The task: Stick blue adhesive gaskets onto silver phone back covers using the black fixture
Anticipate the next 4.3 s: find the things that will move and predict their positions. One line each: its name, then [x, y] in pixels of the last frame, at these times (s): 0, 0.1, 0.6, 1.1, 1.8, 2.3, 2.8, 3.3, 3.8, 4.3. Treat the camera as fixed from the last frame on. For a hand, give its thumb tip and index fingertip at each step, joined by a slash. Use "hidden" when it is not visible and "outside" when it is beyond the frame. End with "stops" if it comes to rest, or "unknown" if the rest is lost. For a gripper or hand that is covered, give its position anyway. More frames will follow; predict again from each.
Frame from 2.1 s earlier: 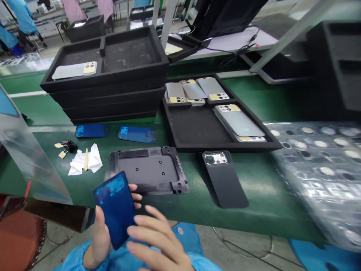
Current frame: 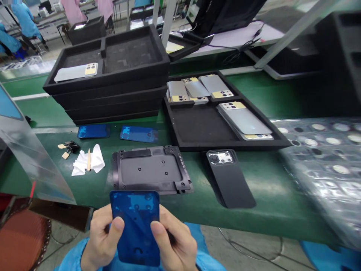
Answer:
phone back cover with blue adhesive film: [136, 227] [134, 228] [107, 207] [106, 210] [118, 188] [126, 190] [124, 187] [130, 185] [135, 185] [136, 189]
left hand: [120, 217]/[113, 239] [117, 217]/[110, 238] [88, 192]/[87, 216] [85, 208]/[90, 232] [110, 215]/[111, 242] [115, 215]/[111, 236] [113, 212]/[110, 235] [119, 210]/[117, 234] [125, 210]/[121, 234] [124, 214]/[116, 238]
right hand: [156, 223]/[155, 245] [155, 226]/[155, 247] [136, 241]/[137, 257] [145, 241]/[144, 259] [147, 235]/[140, 244] [148, 231]/[142, 245] [146, 228]/[138, 243] [149, 227]/[144, 240] [161, 228]/[151, 243] [161, 232]/[149, 248]

